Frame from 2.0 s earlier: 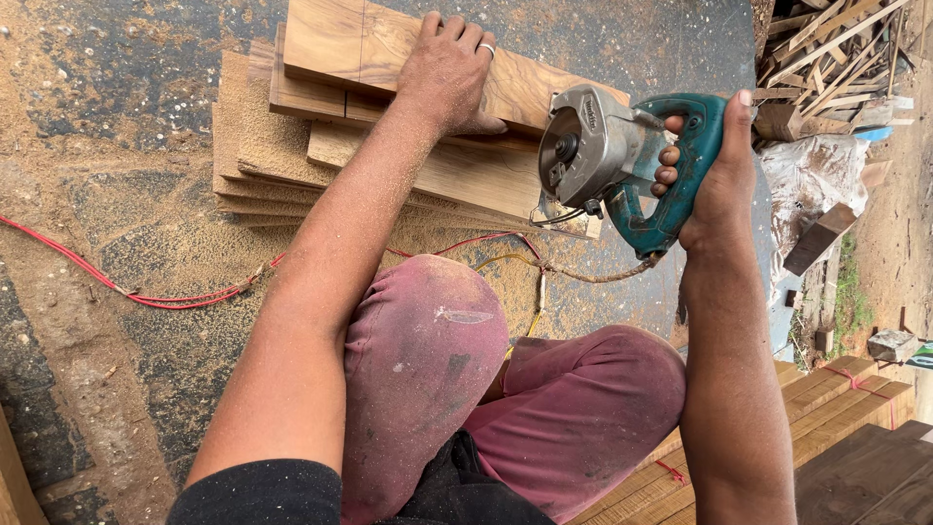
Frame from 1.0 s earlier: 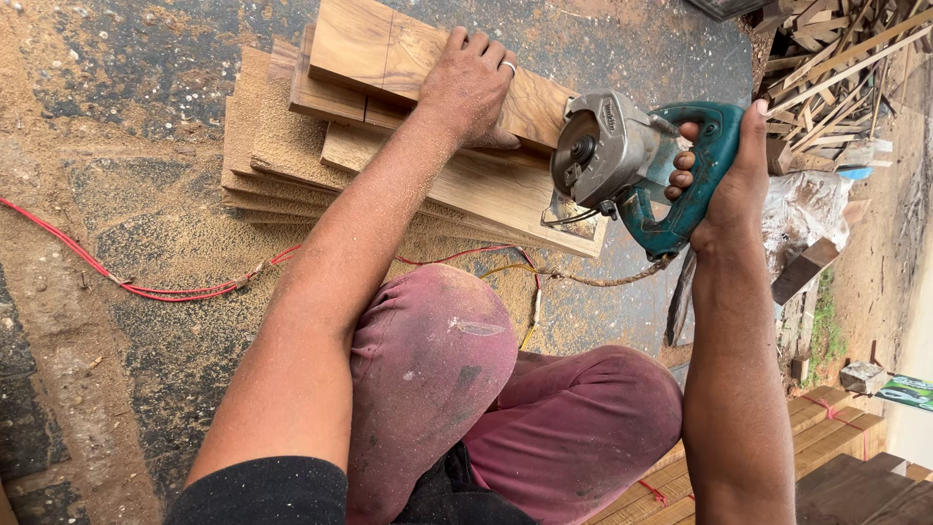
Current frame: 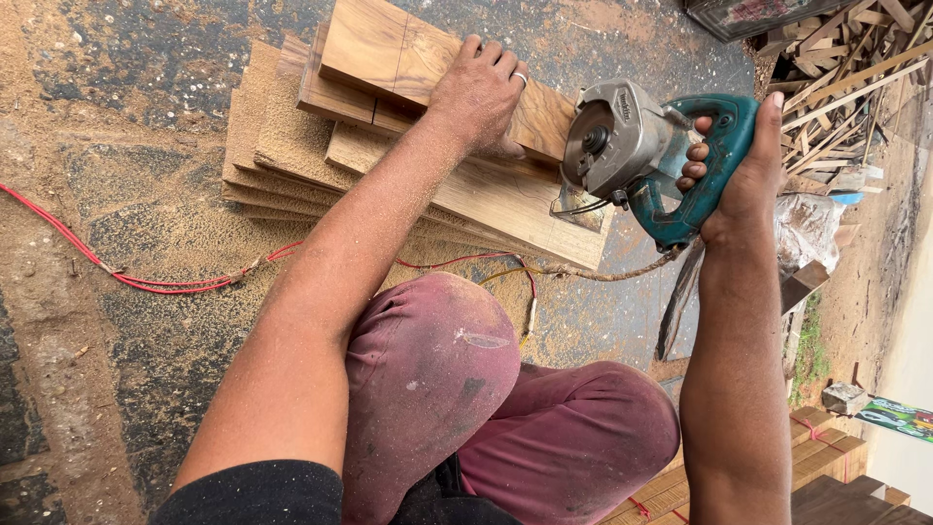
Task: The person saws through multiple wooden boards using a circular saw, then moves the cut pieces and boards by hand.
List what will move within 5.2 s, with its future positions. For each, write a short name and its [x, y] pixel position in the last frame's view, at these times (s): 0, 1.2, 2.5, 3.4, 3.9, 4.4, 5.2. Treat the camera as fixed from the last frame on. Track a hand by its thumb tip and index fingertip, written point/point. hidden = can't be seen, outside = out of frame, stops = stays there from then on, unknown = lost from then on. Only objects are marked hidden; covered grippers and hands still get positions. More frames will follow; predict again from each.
teal and silver circular saw: [652, 157] [660, 122] [712, 158] [741, 294] [740, 314] [707, 297] [670, 291]
dark-grained wooden board with a knot and saw cuts: [466, 82] [449, 79] [470, 91] [504, 88] [456, 69] [437, 103] [425, 102]
left hand: [515, 163]/[507, 66] [511, 166]/[507, 66] [431, 35]/[396, 7] [441, 200]/[440, 135] [523, 209]/[559, 163] [509, 187]/[538, 76] [473, 196]/[535, 117]
right hand: [785, 97]/[706, 128] [794, 50]/[716, 88] [762, 153]/[761, 142] [826, 291]/[801, 295] [818, 316]/[795, 317] [778, 290]/[756, 286] [738, 277]/[720, 264]

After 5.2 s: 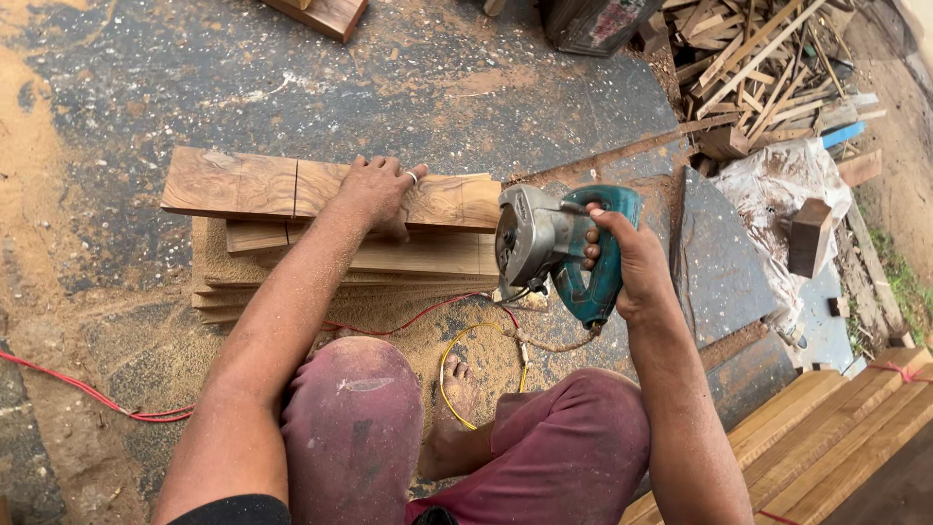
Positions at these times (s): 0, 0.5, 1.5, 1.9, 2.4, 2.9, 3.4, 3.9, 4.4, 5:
teal and silver circular saw: [561, 248] [528, 247] [522, 249] [519, 250] [521, 248] [519, 239] [522, 235] [523, 230] [521, 226] [520, 214]
left hand: [402, 245]/[424, 166] [404, 239]/[419, 168] [409, 228]/[418, 162] [404, 233]/[421, 164] [427, 234]/[414, 163] stops
right hand: [600, 211]/[592, 209] [597, 186]/[556, 208] [587, 191]/[550, 212] [582, 190]/[548, 215] [585, 189]/[553, 214] [583, 178]/[551, 204] [583, 172]/[552, 201] [584, 166]/[552, 196] [583, 162]/[550, 191] [578, 145]/[551, 180]

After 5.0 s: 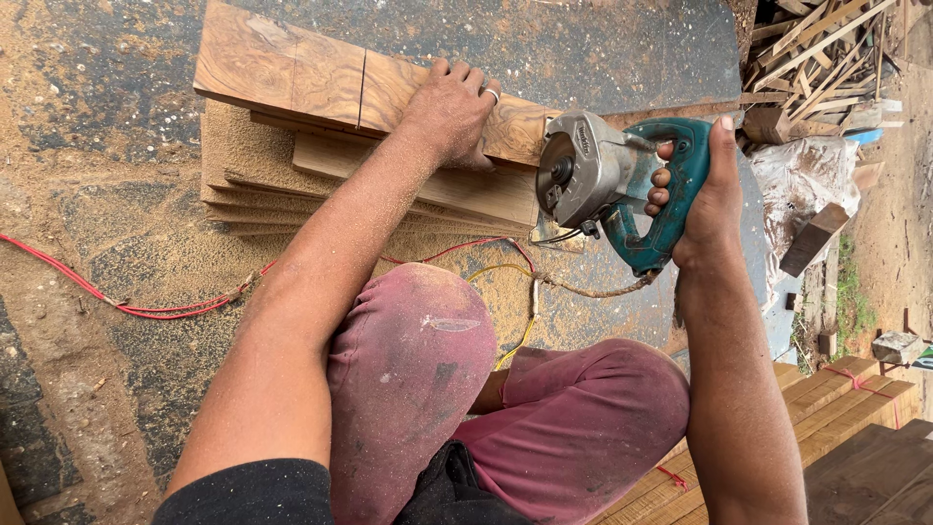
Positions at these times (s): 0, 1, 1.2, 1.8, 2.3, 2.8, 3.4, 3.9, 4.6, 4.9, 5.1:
teal and silver circular saw: [618, 184] [621, 154] [621, 149] [622, 132] [624, 105] [636, 99] [696, 217] [618, 204] [612, 195] stops
dark-grained wooden board with a knot and saw cuts: [389, 98] [389, 95] [389, 95] [389, 95] [380, 94] [377, 93] [387, 89] [378, 76] stops
left hand: [487, 174]/[487, 86] [487, 175]/[487, 82] [487, 175]/[487, 82] [485, 175]/[487, 82] [484, 176]/[488, 80] [479, 169]/[491, 72] [465, 156]/[440, 88] [476, 156]/[453, 53] stops
right hand: [733, 123]/[668, 153] [736, 85]/[670, 123] [737, 78]/[670, 113] [738, 53]/[672, 95] [738, 18]/[670, 64] [775, 34]/[694, 66] [857, 196]/[758, 197] [743, 158]/[665, 169] [730, 141]/[659, 160] stops

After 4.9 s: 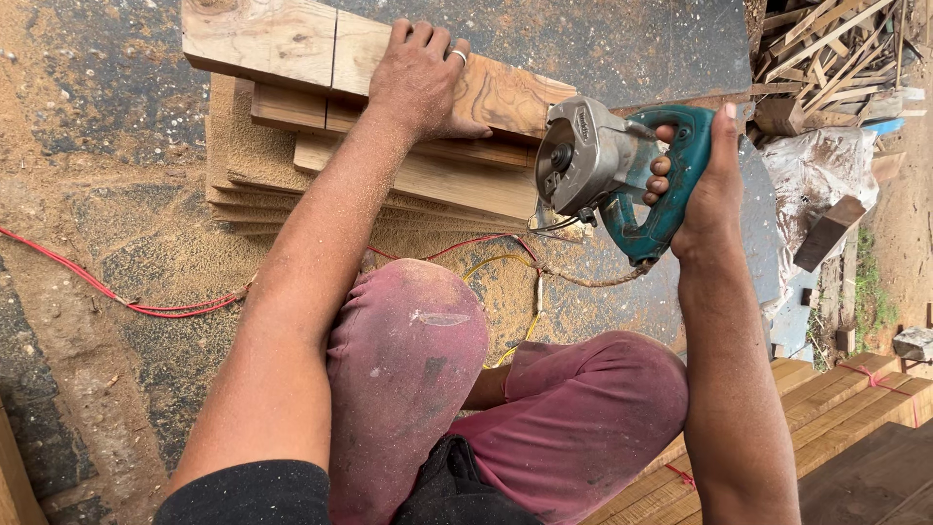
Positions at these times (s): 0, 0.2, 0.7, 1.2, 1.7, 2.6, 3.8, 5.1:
teal and silver circular saw: [617, 172] [616, 169] [615, 164] [618, 154] [618, 142] [620, 118] [620, 87] [683, 222]
dark-grained wooden board with a knot and saw cuts: [382, 67] [382, 67] [380, 68] [379, 66] [375, 68] [373, 62] [366, 62] [425, 96]
left hand: [483, 140]/[454, 40] [482, 138]/[452, 41] [483, 138]/[451, 40] [481, 141]/[450, 38] [481, 137]/[447, 40] [480, 136]/[449, 39] [477, 136]/[449, 37] [501, 157]/[475, 97]
right hand: [736, 110]/[665, 135] [737, 109]/[664, 135] [736, 100]/[663, 128] [734, 87]/[666, 119] [734, 69]/[664, 104] [740, 33]/[673, 83] outside/[669, 41] [811, 180]/[749, 195]

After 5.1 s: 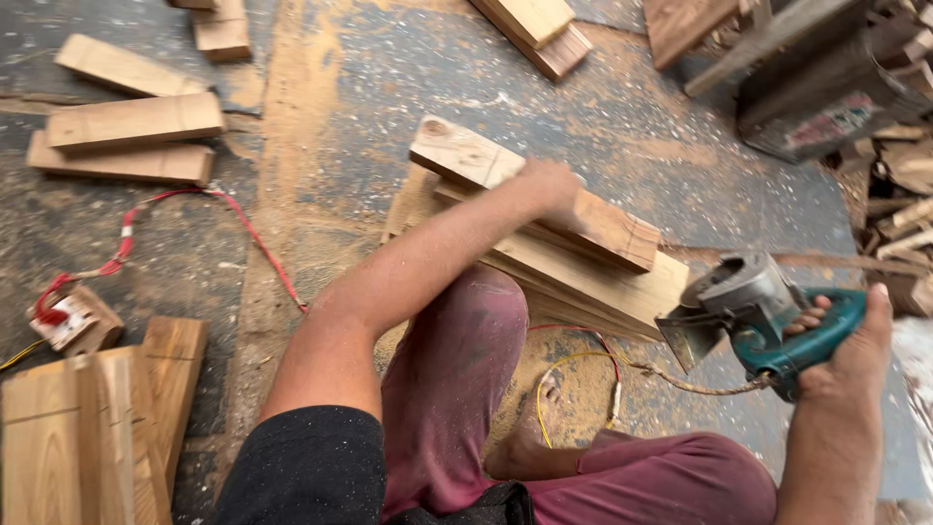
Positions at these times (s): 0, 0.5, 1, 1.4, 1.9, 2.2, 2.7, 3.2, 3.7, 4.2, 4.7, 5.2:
teal and silver circular saw: [758, 321] [723, 245] [670, 208] [659, 201] [693, 219] [687, 210] [706, 218] [697, 215] [697, 211] [700, 209] [703, 207] [693, 207]
left hand: [585, 239]/[570, 200] [702, 315]/[641, 325] [687, 267]/[665, 299] [671, 259]/[642, 281] [656, 272]/[613, 268] [663, 265]/[618, 239] [680, 219]/[646, 216] [676, 206]/[645, 211] [668, 192]/[645, 205] [676, 218]/[651, 209] [683, 235]/[674, 202] [644, 163]/[622, 184]
right hand: [884, 287]/[824, 301] [785, 244]/[787, 240] [731, 215]/[728, 198] [717, 223]/[710, 208] [699, 281]/[697, 260] [678, 281]/[676, 254] [681, 281]/[678, 256] [679, 278]/[675, 253] [677, 275]/[672, 251] [686, 274]/[678, 252] stops

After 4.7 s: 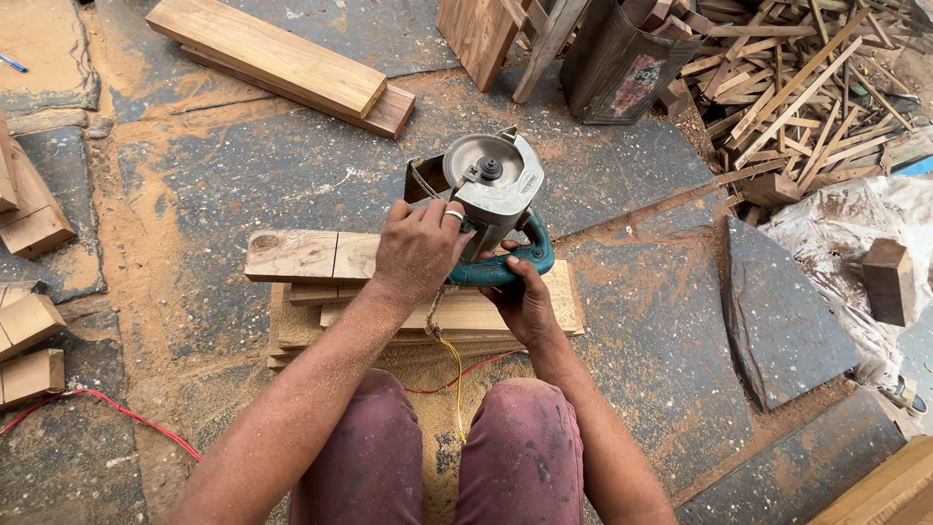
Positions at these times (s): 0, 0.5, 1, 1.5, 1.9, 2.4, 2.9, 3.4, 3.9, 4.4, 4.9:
teal and silver circular saw: [488, 201] [487, 204] [497, 205] [499, 205] [497, 203] [497, 204] [494, 204] [512, 213] [645, 312] [669, 410] [687, 407]
dark-grained wooden board with a knot and saw cuts: [359, 258] [359, 258] [359, 258] [359, 258] [359, 258] [359, 258] [359, 258] [359, 258] [373, 261] [305, 200] [426, 259]
left hand: [474, 235]/[451, 212] [418, 190]/[422, 211] [461, 211]/[457, 222] [456, 236]/[449, 218] [477, 227]/[452, 228] [465, 224]/[453, 249] [470, 236]/[445, 225] [348, 225]/[336, 227] [417, 299]/[403, 231] [350, 217]/[349, 212] [449, 300]/[430, 266]
right hand: [513, 260]/[506, 244] [514, 258]/[506, 243] [520, 256]/[514, 246] [519, 256]/[512, 246] [518, 254]/[511, 244] [519, 254]/[513, 244] [516, 255]/[510, 246] [549, 253]/[544, 241] [689, 351]/[691, 342] [719, 425]/[720, 434] [728, 415]/[732, 419]

